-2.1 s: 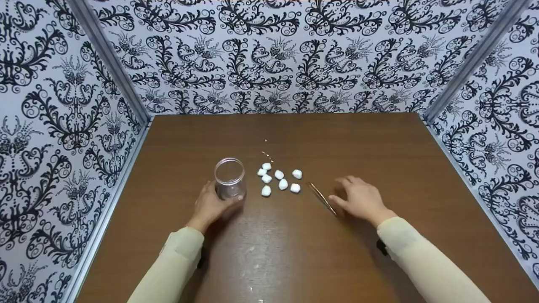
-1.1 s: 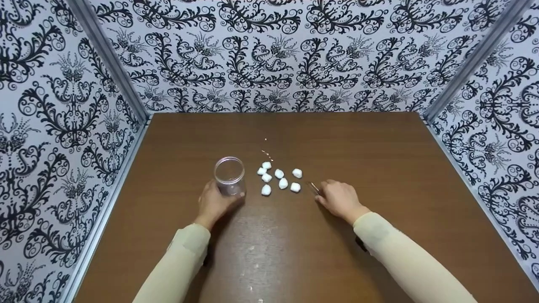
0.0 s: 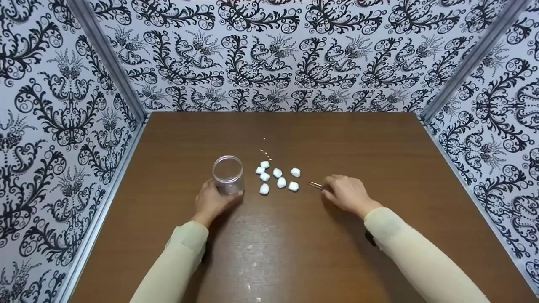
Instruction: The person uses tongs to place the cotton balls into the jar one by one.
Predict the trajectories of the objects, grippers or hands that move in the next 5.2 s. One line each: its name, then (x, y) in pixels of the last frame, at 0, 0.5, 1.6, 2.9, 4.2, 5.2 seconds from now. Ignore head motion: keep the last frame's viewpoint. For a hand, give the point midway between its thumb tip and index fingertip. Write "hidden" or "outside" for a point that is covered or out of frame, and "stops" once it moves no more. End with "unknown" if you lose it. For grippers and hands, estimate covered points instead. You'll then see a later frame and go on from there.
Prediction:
metal tongs: (322, 187) (314, 188) (311, 189) (306, 178) (251, 168) (316, 173)
white cotton ball: (293, 186) (293, 186) (293, 186) (289, 178) (225, 191) (225, 191)
right hand: (326, 192) (315, 193) (312, 194) (309, 181) (259, 170) (320, 178)

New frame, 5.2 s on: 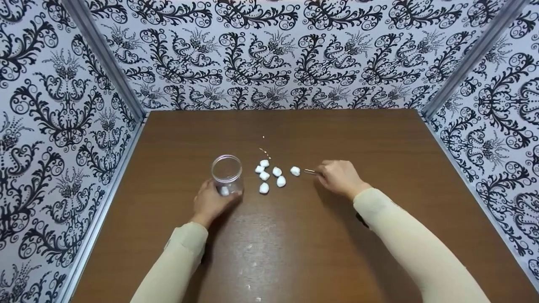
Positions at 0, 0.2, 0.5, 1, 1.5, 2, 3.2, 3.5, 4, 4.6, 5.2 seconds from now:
metal tongs: (316, 172) (313, 172) (312, 173) (311, 173) (312, 171) (306, 165) (251, 163) (247, 169) (269, 164) (307, 174) (308, 179)
white cotton ball: (295, 171) (295, 171) (295, 171) (295, 171) (295, 170) (288, 165) (232, 164) (229, 176) (238, 180) stops
right hand: (320, 176) (316, 177) (314, 178) (316, 177) (317, 174) (310, 168) (258, 167) (254, 172) (274, 169) (311, 177) (311, 182)

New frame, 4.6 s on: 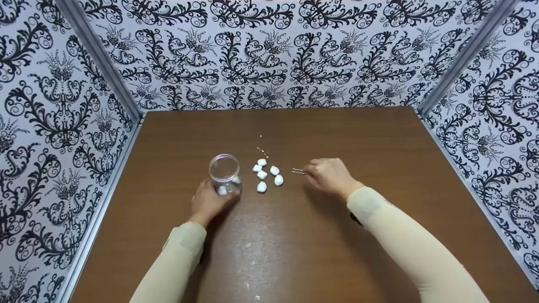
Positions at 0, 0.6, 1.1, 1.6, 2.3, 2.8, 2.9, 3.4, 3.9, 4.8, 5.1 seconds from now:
metal tongs: (304, 172) (306, 177) (304, 178) (297, 180) (294, 181) (295, 180) (295, 180) (295, 180) (299, 176) (268, 156) (253, 159)
white cotton ball: (279, 180) (279, 180) (279, 180) (279, 180) (278, 180) (279, 179) (279, 180) (279, 179) (283, 175) (250, 157) (234, 159)
right hand: (308, 175) (308, 180) (307, 182) (301, 183) (300, 185) (299, 184) (299, 185) (301, 185) (305, 180) (274, 160) (259, 162)

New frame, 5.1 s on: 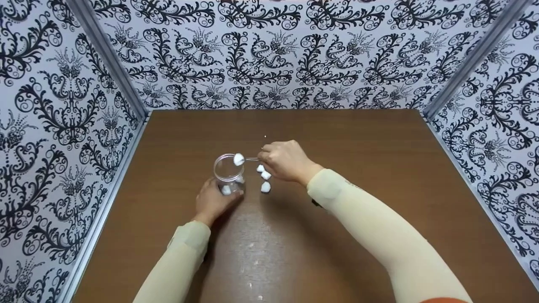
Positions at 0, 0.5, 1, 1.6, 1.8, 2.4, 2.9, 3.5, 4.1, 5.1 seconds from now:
metal tongs: (258, 159) (252, 166) (278, 161) (301, 168) (302, 169) (298, 168) (294, 170) (294, 169) (303, 168) (285, 159)
white cotton ball: (238, 159) (240, 187) stops
white cotton ball: (279, 171) (279, 171) (279, 171) (279, 171) (279, 171) (279, 171) (278, 171) (278, 170) (286, 169) (266, 160)
right hand: (264, 162) (261, 169) (283, 165) (304, 171) (304, 172) (300, 171) (299, 173) (300, 173) (308, 171) (291, 163)

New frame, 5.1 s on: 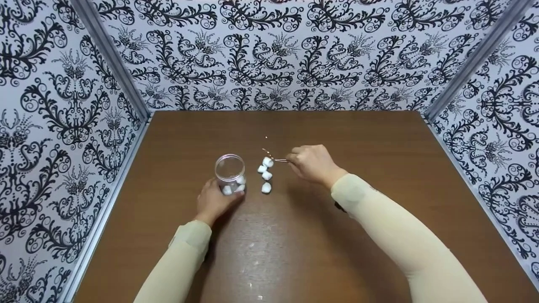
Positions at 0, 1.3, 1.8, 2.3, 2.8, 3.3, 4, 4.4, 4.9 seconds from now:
metal tongs: (286, 160) (253, 164) (275, 164) (292, 179) (289, 184) (282, 188) stops
white cotton ball: (267, 161) (240, 182) stops
right hand: (291, 163) (261, 168) (279, 167) (295, 182) (292, 188) (289, 191) stops

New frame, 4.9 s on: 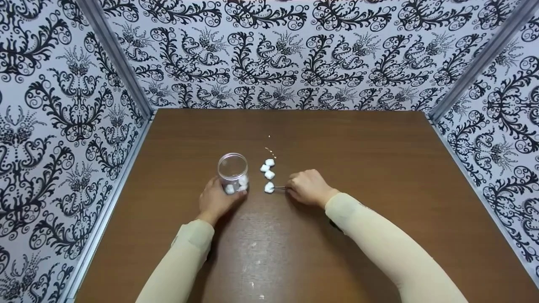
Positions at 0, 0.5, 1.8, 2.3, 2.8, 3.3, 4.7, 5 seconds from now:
metal tongs: (285, 189) (294, 181) (268, 161) (257, 164) (287, 167) (299, 173) (288, 173) (285, 174)
white cotton ball: (269, 188) (277, 182) (249, 160) (238, 182) stops
right hand: (292, 192) (299, 187) (273, 164) (265, 168) (292, 170) (303, 177) (292, 177) (291, 179)

